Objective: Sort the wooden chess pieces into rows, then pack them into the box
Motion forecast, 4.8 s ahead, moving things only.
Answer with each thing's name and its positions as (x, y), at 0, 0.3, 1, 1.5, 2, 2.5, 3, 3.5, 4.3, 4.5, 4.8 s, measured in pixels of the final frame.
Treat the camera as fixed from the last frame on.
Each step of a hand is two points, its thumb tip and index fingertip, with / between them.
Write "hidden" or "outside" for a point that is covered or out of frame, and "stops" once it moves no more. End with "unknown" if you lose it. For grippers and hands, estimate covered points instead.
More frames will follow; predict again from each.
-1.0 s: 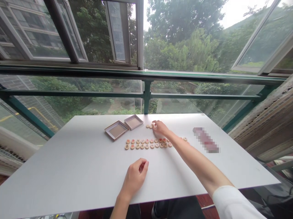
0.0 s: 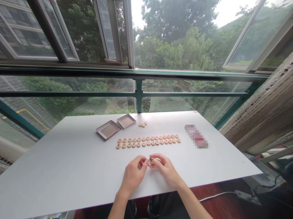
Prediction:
left hand: (148, 161)/(148, 164) (148, 164)/(148, 167) (149, 165)/(149, 167) (148, 164)/(148, 167) (146, 162)/(147, 170) (148, 164)/(147, 169) (147, 163)/(147, 169) (147, 164)/(148, 170) (148, 168)/(149, 169) stops
right hand: (154, 160)/(150, 157) (153, 163)/(149, 161) (151, 165)/(150, 163) (151, 167)/(148, 161) (150, 167)/(148, 161) (150, 168)/(147, 162) (150, 168)/(147, 162) (150, 168)/(148, 162) (151, 166)/(150, 165) stops

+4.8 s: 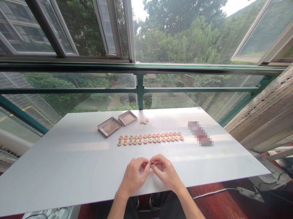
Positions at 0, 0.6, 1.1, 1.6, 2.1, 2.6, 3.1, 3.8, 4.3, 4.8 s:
round wooden chess piece: (152, 164) (184, 139) (184, 132) stops
round wooden chess piece: (147, 120) (147, 120) (147, 120) (147, 120) (147, 120) (146, 121) (148, 128) (151, 160) stops
right hand: (152, 164)/(151, 162) (185, 139)/(185, 137) (183, 131)/(184, 132) (184, 131)/(185, 132) (177, 125)/(177, 124) (145, 122)/(144, 119) (151, 131)/(146, 130) (151, 163)/(149, 159) stops

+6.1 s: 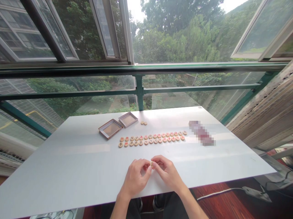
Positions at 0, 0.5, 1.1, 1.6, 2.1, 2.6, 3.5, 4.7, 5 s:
round wooden chess piece: (152, 163) (151, 163) (150, 161) (151, 162) (150, 162) (151, 162) (152, 163) (181, 143) (189, 137)
right hand: (153, 163)/(152, 162) (153, 166)/(150, 161) (153, 166)/(149, 161) (153, 166)/(149, 161) (153, 166)/(149, 161) (153, 166)/(149, 161) (154, 166)/(151, 161) (182, 144)/(182, 140) (189, 136)/(189, 134)

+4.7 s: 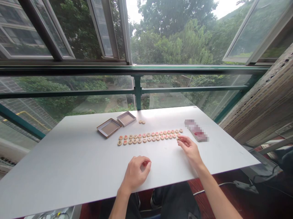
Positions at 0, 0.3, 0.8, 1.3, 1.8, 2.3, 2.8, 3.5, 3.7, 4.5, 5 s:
round wooden chess piece: (178, 139) (185, 134) stops
round wooden chess piece: (143, 122) (143, 122) (143, 122) (143, 122) (143, 122) (142, 122) (148, 145) (150, 158) stops
left hand: (150, 163)/(151, 165) (149, 163)/(151, 166) (149, 163)/(151, 166) (149, 162)/(151, 165) (147, 160)/(149, 164) (147, 159)/(149, 163) (148, 159)/(149, 163) (150, 159)/(151, 163) (149, 159)/(150, 162) (150, 160)/(150, 160) (148, 157)/(150, 159)
right hand: (178, 141)/(178, 137) (185, 133)/(185, 132) (183, 132)/(184, 134) (186, 131)/(186, 132) (154, 120)/(154, 119) (142, 123)/(141, 121) (150, 149)/(146, 148) (153, 158)/(150, 157) (151, 160)/(149, 157) (152, 157)/(150, 158) (151, 162)/(147, 157)

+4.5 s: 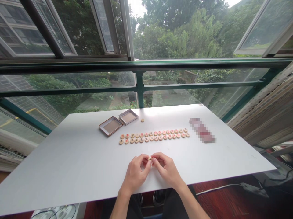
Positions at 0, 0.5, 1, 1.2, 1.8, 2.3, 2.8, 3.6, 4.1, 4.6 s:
round wooden chess piece: (150, 158) (150, 159) (150, 158) (150, 159) (150, 158) (150, 157) (150, 158) (115, 142) (115, 143) hidden
left hand: (151, 162)/(151, 162) (149, 158)/(151, 160) (150, 161)/(151, 158) (151, 161)/(151, 160) (149, 159)/(150, 161) (150, 161)/(150, 159) (149, 158)/(150, 159) (115, 141)/(115, 141) (114, 141)/(114, 139) (122, 132)/(122, 133)

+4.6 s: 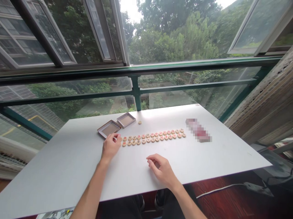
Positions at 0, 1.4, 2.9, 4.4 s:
round wooden chess piece: (140, 122) (147, 158) (147, 159) (121, 142)
left hand: (120, 135)/(120, 136) (149, 160)/(150, 156) (149, 161)/(147, 160) (124, 142)/(121, 142)

